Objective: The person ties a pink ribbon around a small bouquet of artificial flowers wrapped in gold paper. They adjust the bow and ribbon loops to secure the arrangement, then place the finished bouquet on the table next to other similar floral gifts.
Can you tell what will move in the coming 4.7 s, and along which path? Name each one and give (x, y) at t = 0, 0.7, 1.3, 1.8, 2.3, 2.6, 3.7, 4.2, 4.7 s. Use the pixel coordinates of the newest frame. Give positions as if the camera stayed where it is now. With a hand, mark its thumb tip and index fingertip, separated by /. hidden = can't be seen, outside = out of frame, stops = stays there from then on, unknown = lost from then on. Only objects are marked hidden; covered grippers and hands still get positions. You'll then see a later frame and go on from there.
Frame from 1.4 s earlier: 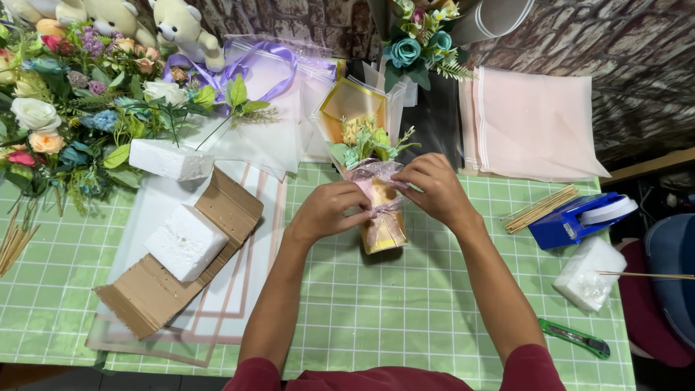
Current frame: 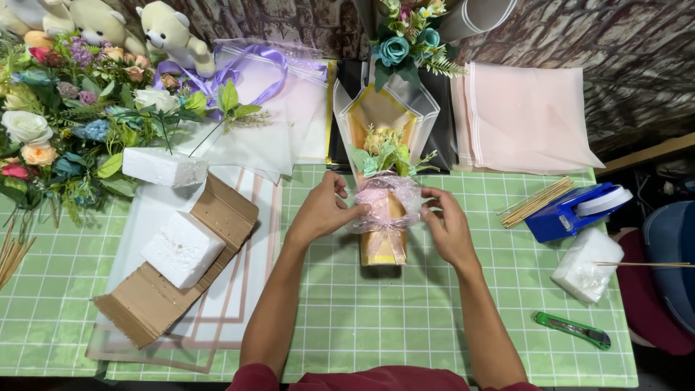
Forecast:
teddy bear bouquet in gold and white paper with pink bow: (383, 168) (381, 167) (379, 169) (380, 169) (380, 168) (378, 168) (379, 169) (378, 170) (372, 178)
left hand: (369, 211)/(341, 189) (364, 206)/(369, 202) (368, 221)/(368, 219) (366, 216)/(372, 215) (364, 176)/(356, 167) (377, 218)/(375, 209) (378, 235)/(381, 231) (353, 199)/(342, 206) (394, 236)/(366, 205)
right hand: (424, 210)/(423, 190) (391, 214)/(386, 200) (399, 215)/(390, 207) (401, 220)/(392, 218) (400, 194)/(398, 174) (399, 220)/(390, 206) (407, 243)/(383, 218) (407, 200)/(402, 194) (385, 227)/(389, 213)

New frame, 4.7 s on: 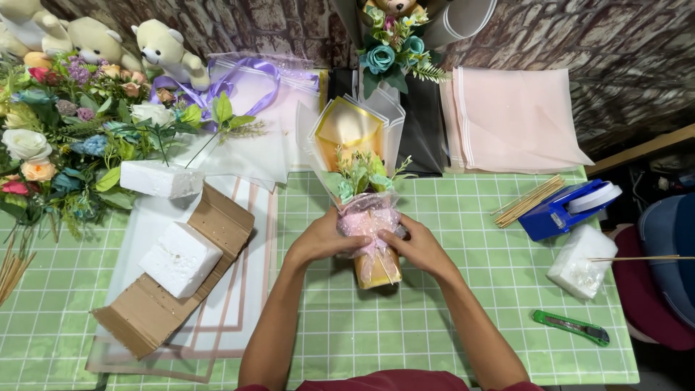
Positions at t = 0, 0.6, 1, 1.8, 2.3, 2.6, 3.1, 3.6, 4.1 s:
teddy bear bouquet in gold and white paper with pink bow: (364, 185) (382, 200) (440, 180) (534, 36) (527, 37) (520, 44) (524, 45) stops
left hand: (386, 241)/(360, 211) (381, 280)/(378, 247) (421, 248)/(421, 224) (485, 84)/(483, 64) (481, 76)/(480, 57) (480, 85)/(471, 69) (482, 81)/(476, 62) (469, 102)/(469, 84) (439, 118)/(440, 87)
right hand: (379, 232)/(384, 219) (390, 267)/(390, 242) (431, 244)/(444, 218) (496, 92)/(535, 68) (491, 90)/(523, 67) (489, 92)/(515, 67) (488, 96)/(517, 72) (484, 98)/(513, 73) (480, 108)/(521, 78)

